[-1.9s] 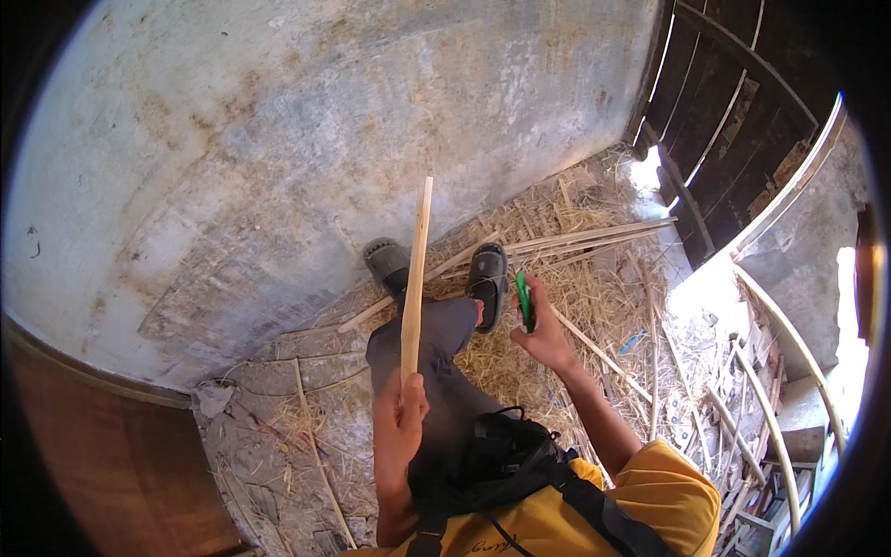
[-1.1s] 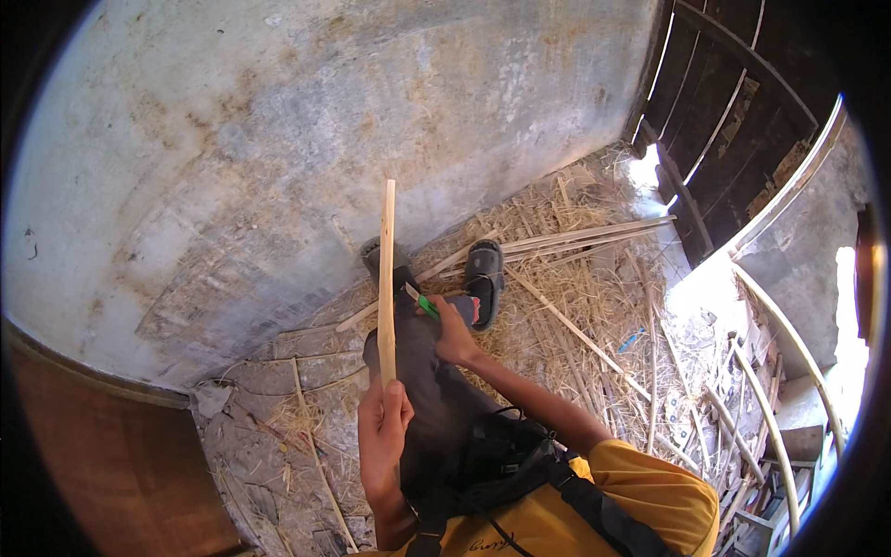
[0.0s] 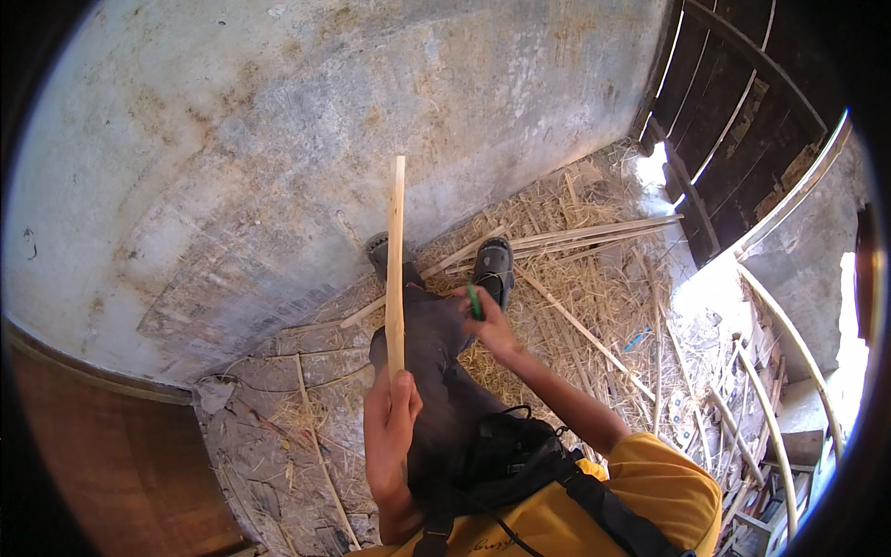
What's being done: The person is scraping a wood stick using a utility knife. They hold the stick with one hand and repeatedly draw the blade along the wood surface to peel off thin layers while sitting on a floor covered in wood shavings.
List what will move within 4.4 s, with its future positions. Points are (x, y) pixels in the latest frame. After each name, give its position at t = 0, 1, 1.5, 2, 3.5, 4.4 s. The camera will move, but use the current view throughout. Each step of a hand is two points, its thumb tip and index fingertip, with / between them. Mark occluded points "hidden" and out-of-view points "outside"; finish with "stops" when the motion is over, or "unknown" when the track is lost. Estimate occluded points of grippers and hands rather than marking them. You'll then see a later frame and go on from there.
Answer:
long pale wooden stick: (394, 270) (555, 281) (612, 285) (537, 234) (516, 201) (504, 214)
green utility knife: (475, 302) (620, 229) (664, 213) (572, 297) (503, 355) (521, 292)
left hand: (400, 371)/(414, 392) (436, 420)/(431, 386) (462, 451)/(464, 455) (450, 409)/(446, 419) (473, 393)/(464, 403) (450, 417)/(446, 426)
right hand: (462, 328)/(458, 295) (623, 206)/(585, 200) (685, 183)/(665, 160) (582, 301)/(555, 288) (494, 370)/(492, 336) (510, 306)/(517, 273)

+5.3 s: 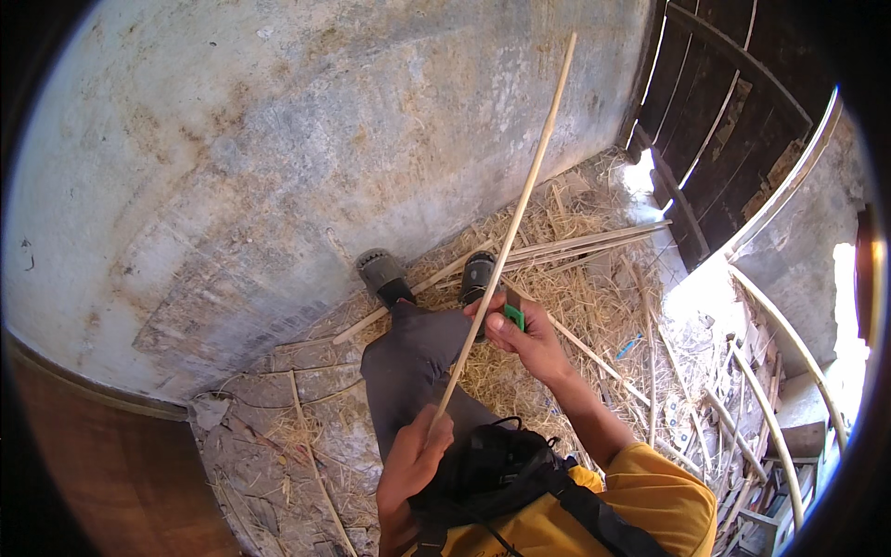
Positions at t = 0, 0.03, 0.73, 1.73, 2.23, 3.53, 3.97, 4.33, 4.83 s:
long pale wooden stick: (511, 237) (515, 234) (543, 238) (507, 204) (493, 201) (496, 220) (505, 252) (488, 222) (525, 217)
green utility knife: (514, 315) (517, 311) (558, 279) (485, 368) (484, 364) (518, 271) (560, 201) (524, 267) (538, 279)
left hand: (448, 420)/(447, 434) (450, 420)/(449, 431) (437, 433)/(443, 447) (445, 400)/(451, 407) (447, 403)/(448, 404) (443, 427)/(441, 426) (438, 455)/(438, 460) (422, 429)/(436, 452) (432, 418)/(454, 428)
right hand: (491, 315)/(472, 315) (491, 312)/(472, 315) (565, 256)/(525, 260) (473, 390)/(472, 350) (476, 382)/(475, 345) (500, 279)/(510, 259) (546, 194)/(549, 195) (509, 259)/(489, 254) (503, 281)/(485, 272)

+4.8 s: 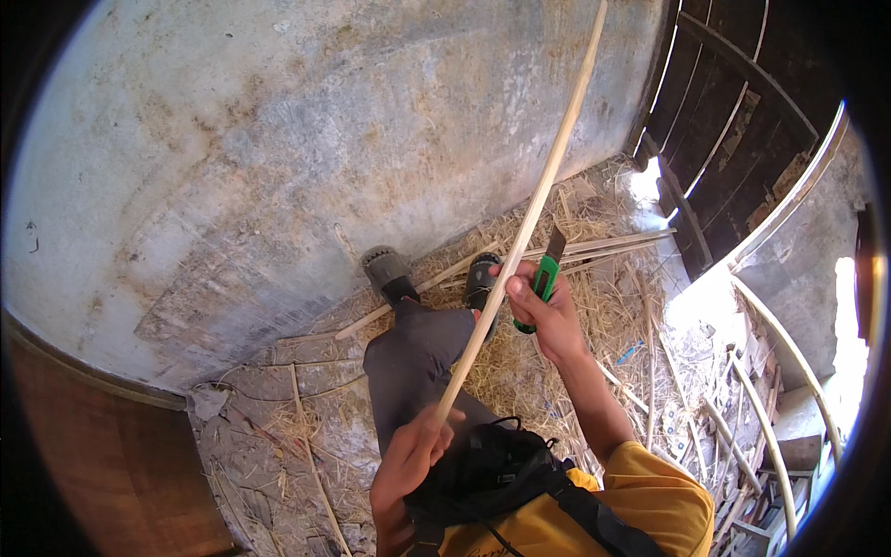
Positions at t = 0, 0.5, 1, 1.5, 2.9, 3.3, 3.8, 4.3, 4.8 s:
long pale wooden stick: (532, 219) (501, 204) (513, 208) (526, 234) (515, 204) (509, 205) (515, 208) (557, 251) (512, 208)
green utility knife: (543, 280) (509, 329) (502, 333) (559, 259) (503, 338) (484, 354) (491, 352) (568, 264) (503, 344)
left hand: (434, 414)/(454, 426) (423, 404)/(440, 424) (429, 409)/(446, 431) (439, 430)/(443, 444) (436, 403)/(445, 411) (434, 402)/(445, 415) (440, 409)/(445, 417) (452, 442)/(454, 450) (430, 417)/(443, 432)
right hand: (508, 281)/(491, 272) (492, 348)/(492, 310) (486, 351)/(491, 316) (541, 265)/(552, 241) (480, 353)/(483, 288) (468, 374)/(469, 338) (475, 371)/(479, 333) (549, 260)/(550, 248) (488, 366)/(493, 334)

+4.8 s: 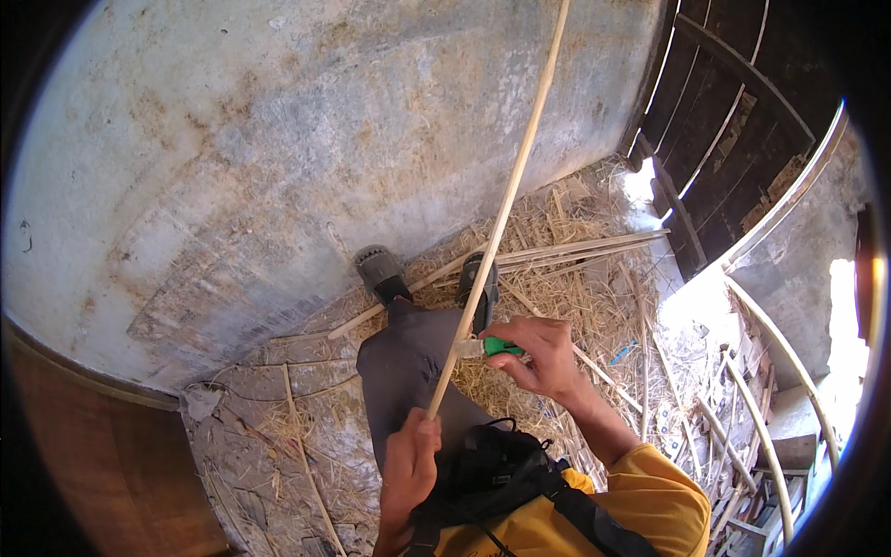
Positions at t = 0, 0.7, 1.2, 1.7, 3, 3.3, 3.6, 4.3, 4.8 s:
long pale wooden stick: (507, 207) (504, 220) (506, 261) (512, 262) (556, 241) (536, 216) (533, 222) (531, 223) (525, 229)
green utility knife: (497, 345) (499, 327) (554, 225) (529, 294) (555, 321) (588, 307) (602, 314) (511, 339) (512, 330)
left hand: (424, 419)/(437, 433) (429, 430)/(430, 439) (422, 442)/(423, 453) (440, 432)/(428, 426) (461, 406)/(466, 406) (445, 404)/(457, 409) (442, 404)/(453, 414) (444, 410)/(442, 419) (441, 413)/(437, 424)
right hand: (482, 367)/(487, 335) (483, 344)/(494, 316) (551, 233)/(543, 230) (498, 294)/(484, 280) (565, 296)/(545, 324) (593, 299)/(585, 314) (611, 305)/(582, 313) (502, 356)/(506, 324) (503, 348)/(508, 318)

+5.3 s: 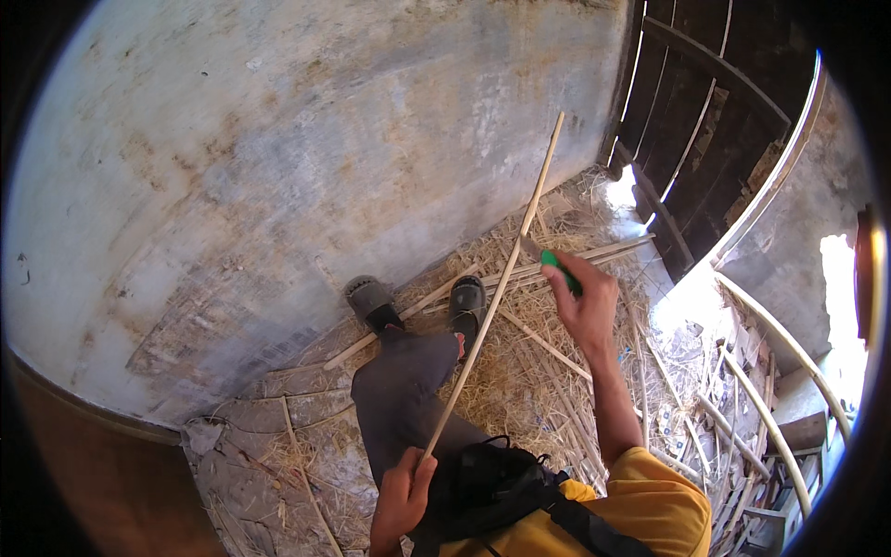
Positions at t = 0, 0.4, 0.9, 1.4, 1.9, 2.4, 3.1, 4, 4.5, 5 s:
long pale wooden stick: (503, 284) (496, 265) (509, 249) (472, 232) (474, 236) (475, 238) (478, 243) (471, 256) (489, 286) (465, 277)
green utility knife: (554, 263) (517, 316) (504, 339) (476, 368) (468, 380) (471, 374) (474, 371) (480, 347) (534, 273) (527, 295)
left hand: (430, 458)/(428, 467) (425, 449)/(437, 463) (449, 424)/(474, 423) (435, 409)/(439, 418) (437, 411)/(436, 418) (439, 412)/(438, 418) (436, 422)/(433, 426) (429, 435)/(425, 439) (437, 454)/(433, 463) (425, 447)/(437, 464)
right hand: (547, 267)/(555, 252) (496, 324)/(485, 322) (469, 352)/(470, 352) (469, 386)/(474, 356) (466, 397)/(461, 366) (468, 390)/(465, 358) (472, 389)/(470, 351) (472, 360)/(473, 328) (517, 278)/(524, 257) (522, 304)/(513, 284)

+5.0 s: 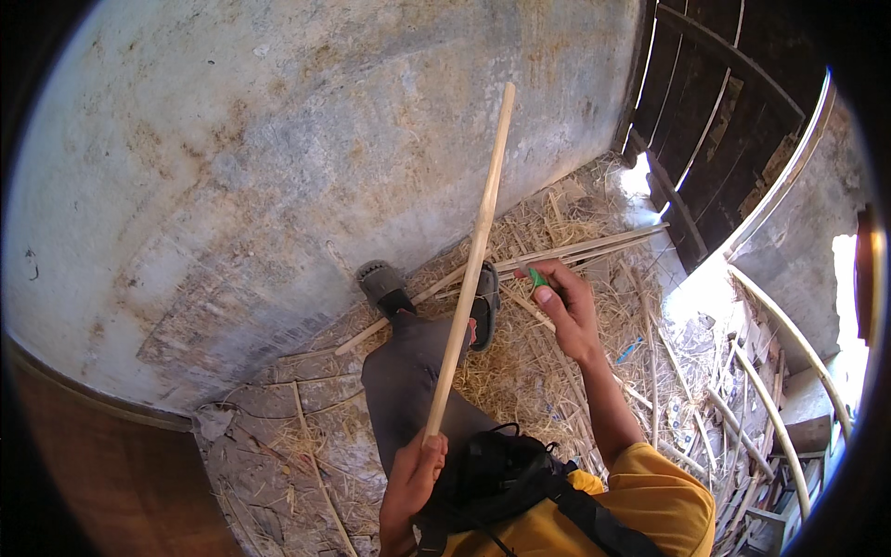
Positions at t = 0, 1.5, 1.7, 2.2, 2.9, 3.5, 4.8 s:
long pale wooden stick: (475, 262) (502, 234) (496, 234) (489, 241) (485, 243) (451, 261) (484, 244)
green utility knife: (537, 280) (495, 358) (486, 369) (488, 361) (488, 344) (563, 263) (499, 324)
left hand: (432, 435)/(445, 452) (439, 422)/(450, 438) (438, 420)/(443, 435) (440, 419)/(440, 426) (436, 422)/(438, 430) (410, 429)/(428, 448) (432, 421)/(439, 439)
right hand: (532, 289)/(523, 269) (493, 370)/(484, 342) (488, 381)/(477, 354) (491, 370)/(480, 344) (491, 353)/(481, 328) (555, 266)/(554, 255) (499, 333)/(496, 308)

